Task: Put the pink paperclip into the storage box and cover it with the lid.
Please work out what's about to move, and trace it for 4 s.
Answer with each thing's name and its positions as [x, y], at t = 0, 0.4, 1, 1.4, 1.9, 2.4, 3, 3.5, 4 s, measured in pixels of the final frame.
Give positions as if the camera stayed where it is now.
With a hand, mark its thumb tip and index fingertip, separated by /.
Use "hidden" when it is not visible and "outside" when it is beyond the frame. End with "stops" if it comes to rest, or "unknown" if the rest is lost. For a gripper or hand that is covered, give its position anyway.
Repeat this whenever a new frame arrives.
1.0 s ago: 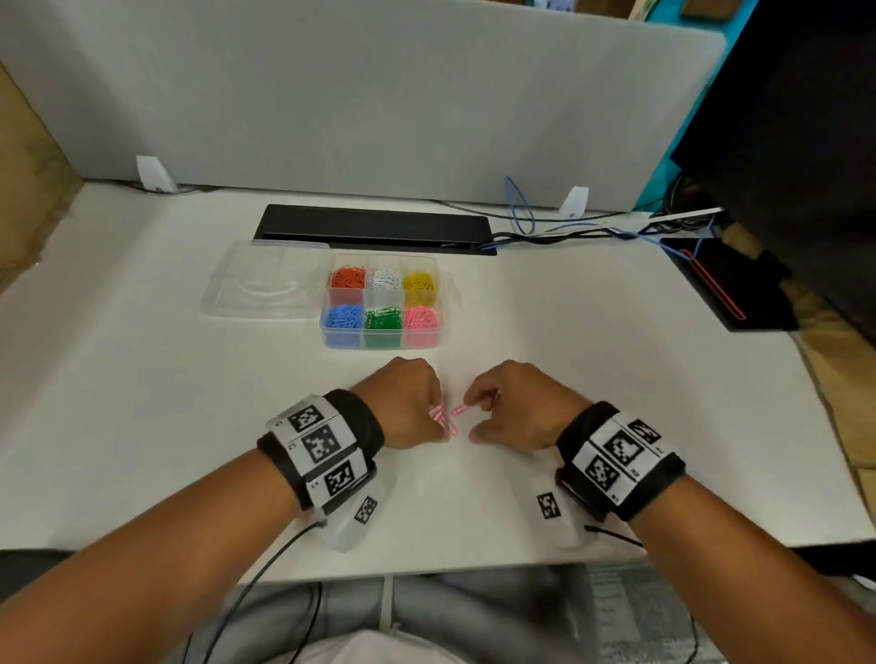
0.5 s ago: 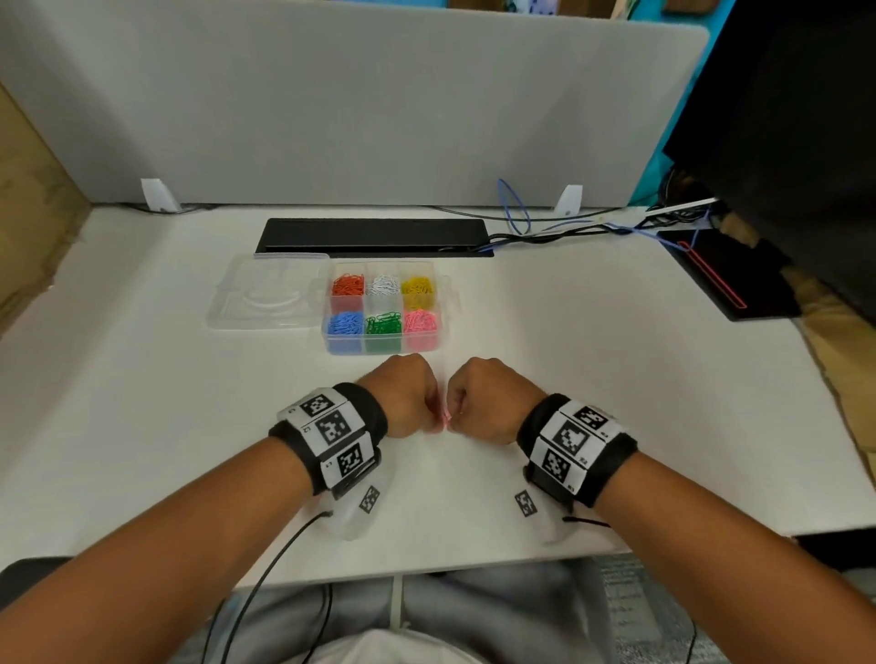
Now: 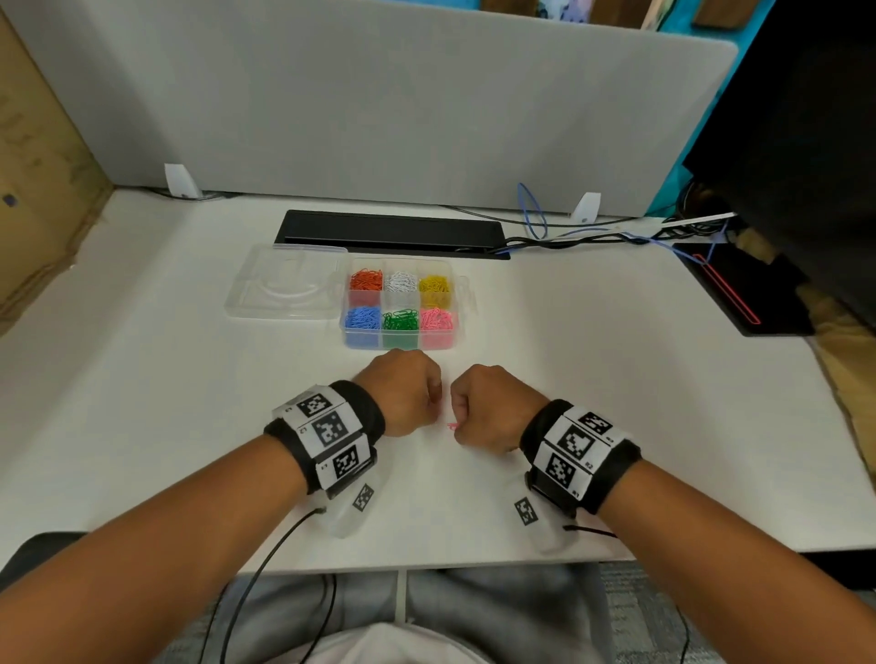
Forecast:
clear plastic lid with white handle: [287, 282] [287, 282] [287, 282] [297, 275] [272, 256] [396, 282] stops
left hand: [437, 411]/[437, 410] [411, 369]/[418, 359] [452, 291]/[449, 305] [318, 270]/[299, 252] [299, 304]/[273, 274] [424, 330]/[407, 290] [346, 286]/[340, 283] [348, 280]/[342, 282] [347, 273]/[351, 295]
right hand: [458, 425]/[462, 425] [457, 325]/[461, 323] [483, 327]/[491, 336] [483, 328]/[487, 337] [431, 310]/[425, 316] [459, 301]/[460, 309] [456, 300]/[453, 309] [458, 293]/[458, 300] [463, 293]/[451, 297]

